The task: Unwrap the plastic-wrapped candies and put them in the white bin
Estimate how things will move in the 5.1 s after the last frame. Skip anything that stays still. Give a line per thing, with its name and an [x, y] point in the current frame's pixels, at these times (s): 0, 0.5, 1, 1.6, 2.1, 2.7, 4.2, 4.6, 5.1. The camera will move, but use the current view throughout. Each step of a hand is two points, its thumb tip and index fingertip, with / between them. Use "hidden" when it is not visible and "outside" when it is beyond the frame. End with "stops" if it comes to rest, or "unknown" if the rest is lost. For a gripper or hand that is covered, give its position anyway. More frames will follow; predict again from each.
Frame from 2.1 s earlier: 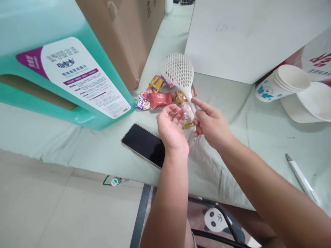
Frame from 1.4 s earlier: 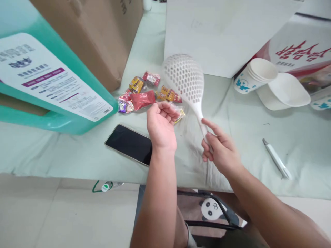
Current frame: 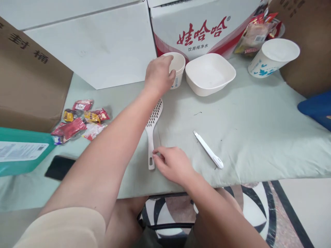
single paper cup with blue print: [175, 67] [175, 67] [172, 69] [170, 69] [169, 55] [176, 117] stops
white utility knife: [208, 150] [208, 150] [208, 150] [208, 150] [208, 150] [208, 150] [208, 150] [203, 143] [210, 140]
clear plastic wrap: [94, 131] [94, 131] [94, 131] [94, 131] [94, 131] [94, 131] hidden [131, 139] [138, 140]
bunch of yellow and red candies: [94, 131] [94, 131] [94, 131] [94, 131] [94, 131] [94, 131] hidden [132, 139] [139, 140]
left hand: [178, 72]/[178, 67] [167, 78]/[174, 79] [161, 76]/[168, 72] [162, 72]/[163, 67] [150, 83]/[153, 76] [159, 136]/[165, 133] unknown
right hand: [155, 157]/[152, 157] [153, 154]/[149, 156] [155, 154]/[151, 155] [154, 154]/[150, 156] [162, 142]/[159, 140] [194, 132]/[199, 126] [159, 169]/[159, 170] [189, 152]/[190, 146] [205, 149]/[205, 140]

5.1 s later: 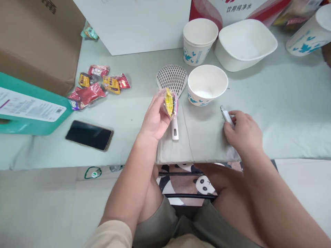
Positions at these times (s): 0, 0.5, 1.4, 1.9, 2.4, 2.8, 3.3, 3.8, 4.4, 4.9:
white utility knife: [229, 119] [213, 114] [198, 122] [188, 127] [189, 127] [184, 134] [179, 133] [244, 114] [251, 112] [256, 116]
clear plastic wrap: [169, 103] [179, 113] [180, 110] [180, 108] [180, 105] [172, 102] [163, 97] [163, 101] [189, 112] [204, 118]
bunch of yellow and red candies: [169, 103] [181, 113] [181, 110] [180, 107] [181, 105] [173, 101] [164, 97] [163, 101] [190, 112] [205, 117]
left hand: [162, 91]/[169, 93] [186, 110]/[172, 93] [189, 110]/[178, 103] [184, 111]/[176, 97] [183, 105]/[173, 91] [172, 98]/[159, 87] [158, 94]/[147, 86] [160, 96]/[152, 91] [180, 101]/[180, 97] [201, 113]/[199, 107]
right hand: [228, 124]/[228, 116] [199, 122]/[202, 115] unknown

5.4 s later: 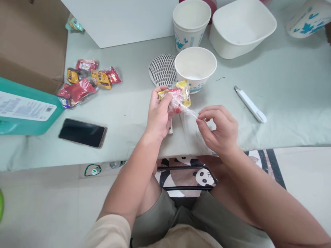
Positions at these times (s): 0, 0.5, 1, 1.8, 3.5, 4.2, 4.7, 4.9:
clear plastic wrap: [178, 99] [176, 103] [167, 112] [183, 136] [197, 123] [207, 128] [199, 125] [197, 127]
bunch of yellow and red candies: [176, 97] [177, 99] [164, 98] [187, 121] [197, 112] [202, 119] [196, 118] [194, 118]
left hand: [171, 91]/[166, 89] [170, 91]/[167, 93] [161, 90]/[156, 92] [193, 130]/[190, 103] [194, 116]/[191, 96] [184, 120]/[193, 101] [178, 119]/[187, 110] [179, 121]/[188, 110]
right hand: [199, 118]/[198, 121] [176, 138]/[174, 141] [186, 140]/[189, 143] [199, 120]/[198, 123] [197, 117]/[203, 103] [224, 114]/[223, 106] [192, 125]/[191, 113] [192, 125]/[190, 112]

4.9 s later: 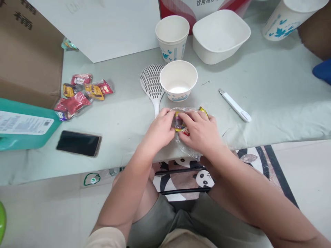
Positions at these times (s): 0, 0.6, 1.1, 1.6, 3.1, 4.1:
clear plastic wrap: [185, 131] [181, 133] [190, 131] [191, 134] [188, 135] [189, 124]
bunch of yellow and red candies: [184, 123] [193, 120] [212, 105] [202, 113] [212, 112] [238, 46]
small pink candy: hidden hidden [188, 122] [190, 120] [185, 105] [220, 48]
left hand: [169, 126]/[177, 115] [163, 126]/[172, 111] [170, 123]/[174, 113] [191, 123]/[186, 121] [177, 111]/[180, 109] [191, 118]/[196, 118]
right hand: [181, 130]/[179, 117] [190, 124]/[187, 109] [207, 112]/[208, 96] [201, 115]/[197, 101] [212, 112]/[205, 102] [245, 32]/[233, 36]

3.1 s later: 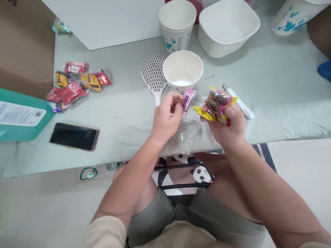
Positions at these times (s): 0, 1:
clear plastic wrap: [190, 130] [191, 119]
bunch of yellow and red candies: [217, 107] [250, 35]
small pink candy: [188, 99] [230, 37]
left hand: [179, 105]/[183, 103] [194, 113]/[199, 113]
right hand: [219, 105]/[210, 96] [260, 18]/[246, 23]

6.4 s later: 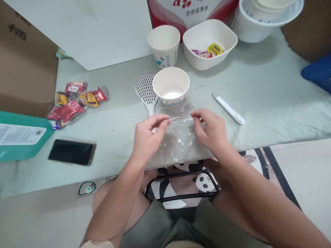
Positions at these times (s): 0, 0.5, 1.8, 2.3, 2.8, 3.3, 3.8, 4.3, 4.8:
clear plastic wrap: [179, 132] [177, 132] [168, 143] [171, 129] [177, 127] [186, 134] [188, 137] [184, 134] [180, 134]
left hand: [170, 118]/[173, 119] [164, 111]/[164, 118] [144, 99]/[146, 114] [130, 96]/[136, 112] [141, 108]/[131, 105] [163, 147]/[166, 148] [160, 160]/[163, 163] [158, 159]/[161, 159] [156, 157]/[152, 162]
right hand: [195, 118]/[189, 118] [185, 136]/[179, 137] [184, 112]/[185, 122] [189, 116]/[199, 102] [189, 120]/[202, 100] [196, 127]/[207, 108] unknown

